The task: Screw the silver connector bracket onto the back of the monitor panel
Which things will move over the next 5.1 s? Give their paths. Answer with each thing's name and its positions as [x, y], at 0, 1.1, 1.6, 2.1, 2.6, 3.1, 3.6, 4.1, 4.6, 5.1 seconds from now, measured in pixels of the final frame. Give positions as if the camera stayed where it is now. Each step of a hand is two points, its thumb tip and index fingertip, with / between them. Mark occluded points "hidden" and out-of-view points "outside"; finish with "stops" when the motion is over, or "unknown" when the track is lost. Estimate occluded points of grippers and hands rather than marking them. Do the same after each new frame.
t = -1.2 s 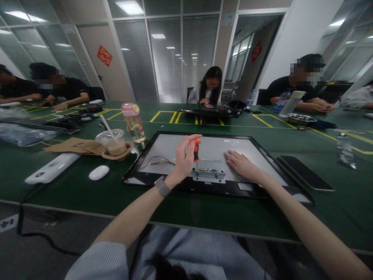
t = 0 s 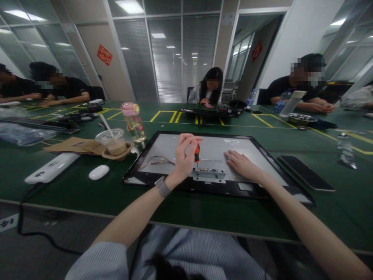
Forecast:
left hand: [196, 140]/[203, 142] [200, 142]/[203, 143] [197, 142]/[201, 135] [202, 142]/[204, 139] stops

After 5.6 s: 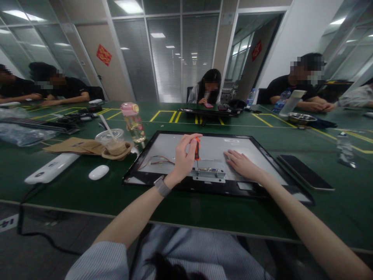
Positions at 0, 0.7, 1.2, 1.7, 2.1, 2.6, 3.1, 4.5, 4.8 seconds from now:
left hand: [195, 138]/[202, 138] [195, 138]/[202, 138] [196, 138]/[202, 138] [195, 138]/[202, 138] [197, 139]/[203, 139] [195, 140]/[204, 138] [202, 142]/[204, 141] [194, 139]/[202, 136] [202, 142]/[203, 140]

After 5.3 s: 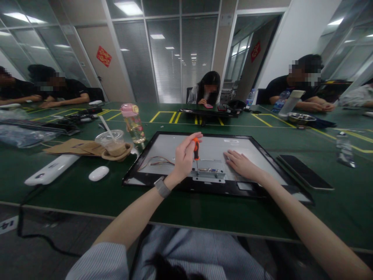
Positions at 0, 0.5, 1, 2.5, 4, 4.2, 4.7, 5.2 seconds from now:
left hand: [195, 141]/[202, 135] [196, 142]/[203, 142] [204, 145]/[202, 139] [198, 141]/[201, 141] [196, 140]/[200, 140] [191, 139]/[199, 137] [202, 144]/[201, 140] [194, 141]/[199, 140]

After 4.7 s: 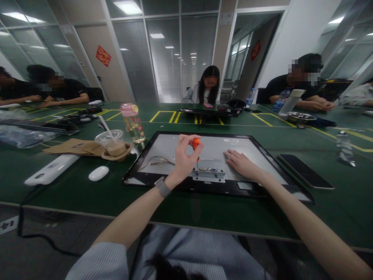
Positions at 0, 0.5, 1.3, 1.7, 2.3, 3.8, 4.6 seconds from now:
left hand: [202, 144]/[201, 139] [194, 141]/[199, 140] [193, 139]/[199, 139] [193, 138]/[199, 137] [201, 143]/[203, 140] [194, 140]/[193, 133] [205, 149]/[203, 140]

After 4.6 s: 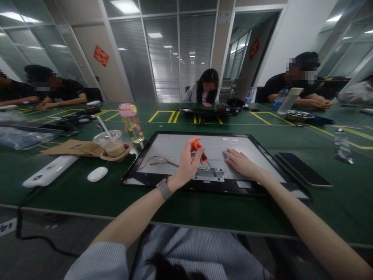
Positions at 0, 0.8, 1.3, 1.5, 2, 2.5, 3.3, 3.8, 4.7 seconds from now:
orange and black screwdriver: [203, 156] [207, 158] [206, 158] [206, 158] [208, 158] [210, 156] [212, 154] [208, 155] [215, 158]
left hand: [203, 148]/[201, 140] [208, 152]/[207, 145] [206, 151]/[204, 143] [206, 152]/[206, 144] [209, 152]/[209, 143] [212, 150]/[216, 139] [213, 141]/[216, 135] [209, 142]/[210, 141] [219, 156]/[219, 145]

